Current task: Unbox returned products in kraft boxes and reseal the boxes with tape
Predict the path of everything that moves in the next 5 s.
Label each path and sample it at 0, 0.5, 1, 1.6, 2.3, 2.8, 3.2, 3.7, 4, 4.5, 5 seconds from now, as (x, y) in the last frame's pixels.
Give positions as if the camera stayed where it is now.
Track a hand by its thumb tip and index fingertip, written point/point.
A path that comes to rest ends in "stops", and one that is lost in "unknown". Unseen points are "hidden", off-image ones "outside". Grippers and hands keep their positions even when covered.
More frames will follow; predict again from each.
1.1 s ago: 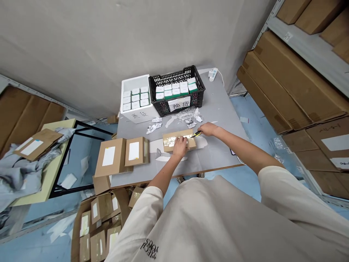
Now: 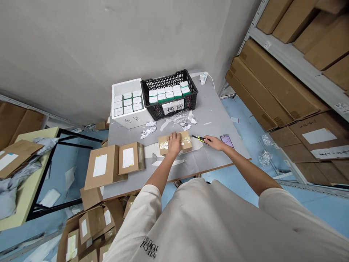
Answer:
black and yellow utility knife: (203, 139) (199, 141) (205, 132) (182, 133) (188, 141) (192, 138) (195, 136) (193, 143) (195, 139) (191, 138) (202, 147)
left hand: (180, 142)/(181, 135) (180, 141)/(180, 133) (181, 141)/(180, 133) (175, 152)/(173, 144) (173, 146)/(174, 140) (183, 141)/(177, 134) (183, 149)/(182, 134) (179, 152)/(182, 140) (180, 151)/(182, 142) stops
right hand: (205, 141)/(202, 141) (200, 144)/(197, 139) (208, 136)/(205, 131) (183, 137)/(182, 134) (187, 144)/(188, 141) (189, 140)/(192, 139) (193, 137)/(195, 136) (190, 141)/(191, 142) (196, 141)/(196, 141) (193, 139)/(194, 139) (197, 147)/(199, 147)

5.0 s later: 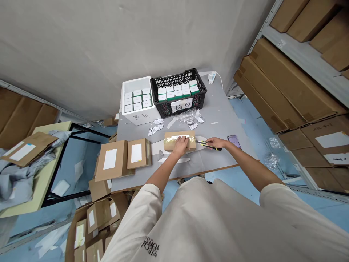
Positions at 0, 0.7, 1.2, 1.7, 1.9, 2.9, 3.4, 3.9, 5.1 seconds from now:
black and yellow utility knife: (210, 146) (206, 142) (204, 141) (204, 139) (206, 136) (200, 134) (202, 135) (201, 140) (191, 130)
left hand: (188, 149)/(190, 140) (185, 140)/(189, 134) (186, 139)/(188, 132) (187, 138)/(188, 132) (187, 138)/(188, 132) (176, 148)/(170, 139) (175, 142)/(168, 135) (177, 151)/(171, 142) (176, 147)/(176, 140)
right hand: (205, 146)/(207, 146) (207, 145)/(203, 141) (205, 145)/(202, 139) (206, 142)/(203, 137) (207, 139)/(206, 134) (198, 138)/(199, 134) (200, 138)/(201, 135) (200, 143)/(201, 141) (193, 132)/(191, 130)

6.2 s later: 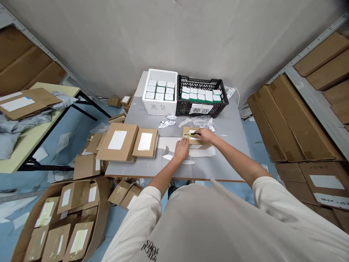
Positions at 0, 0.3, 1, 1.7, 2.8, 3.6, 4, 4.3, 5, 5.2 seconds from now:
black and yellow utility knife: (195, 134) (200, 134) (210, 136) (233, 137) (224, 138) (228, 144) (230, 145) (228, 143) (221, 141) (222, 141)
left hand: (187, 148)/(189, 139) (190, 147)/(190, 138) (187, 146)/(190, 137) (188, 145)/(190, 138) (205, 146)/(206, 138) (206, 146)/(206, 139) (207, 140)/(207, 133) (205, 137)/(207, 130) stops
right hand: (196, 135)/(195, 135) (201, 136)/(200, 136) (212, 137)/(212, 138) (234, 139)/(233, 140) (227, 140)/(224, 140) (226, 146)/(224, 147) (230, 145)/(227, 146) (228, 144)/(224, 142) (221, 144)/(219, 139) (223, 143)/(221, 139)

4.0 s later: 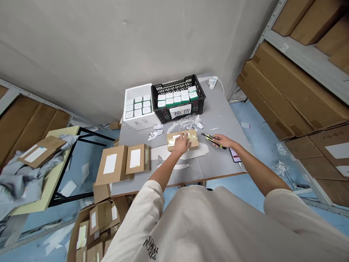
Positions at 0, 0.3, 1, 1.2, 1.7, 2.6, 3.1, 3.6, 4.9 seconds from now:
taped kraft cardboard box: (183, 140) (183, 139) (182, 140) (182, 139) (182, 139) (177, 144) (171, 147) stops
black and yellow utility knife: (213, 140) (210, 139) (204, 139) (206, 138) (211, 130) (187, 139) (183, 141) hidden (190, 140)
left hand: (189, 142)/(188, 135) (187, 139)/(187, 131) (186, 139)/(187, 131) (186, 138)/(187, 131) (187, 138)/(187, 131) (168, 148)/(169, 142) (174, 146)/(168, 140) (175, 158)/(179, 142) (181, 155)/(182, 146)
right hand: (212, 141)/(212, 142) (209, 140)/(207, 139) (205, 141)/(202, 136) (207, 140)/(204, 136) (212, 133)/(212, 128) (188, 141)/(188, 140) (184, 143)/(185, 142) unknown

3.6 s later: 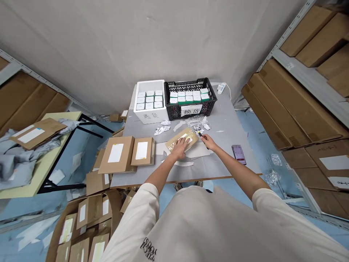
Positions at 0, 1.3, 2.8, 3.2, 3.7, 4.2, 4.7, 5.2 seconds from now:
black and yellow utility knife: hidden (202, 138) (204, 145) (203, 142) (217, 141) (218, 147) (213, 150) (213, 150)
left hand: (184, 154)/(189, 139) (190, 152)/(191, 143) (186, 144)/(188, 133) (187, 142)/(188, 134) (188, 142)/(188, 136) (189, 142)/(189, 136) (186, 143)/(187, 136) (170, 147)/(162, 138)

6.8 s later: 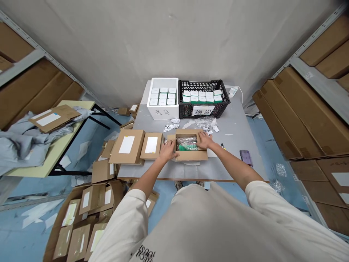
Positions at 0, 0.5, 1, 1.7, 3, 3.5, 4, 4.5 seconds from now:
green and white product carton: (187, 146) (187, 146) (187, 146) (181, 147) (185, 146) (185, 141) (193, 131) (228, 115)
left hand: (179, 154)/(176, 139) (179, 153)/(181, 134) stops
right hand: (196, 144)/(197, 133) (210, 141)/(210, 130) (209, 142)/(209, 134) (183, 150)/(179, 148) (185, 150)/(179, 145) (190, 147)/(184, 138) (197, 135)/(196, 119) (227, 117)/(234, 107)

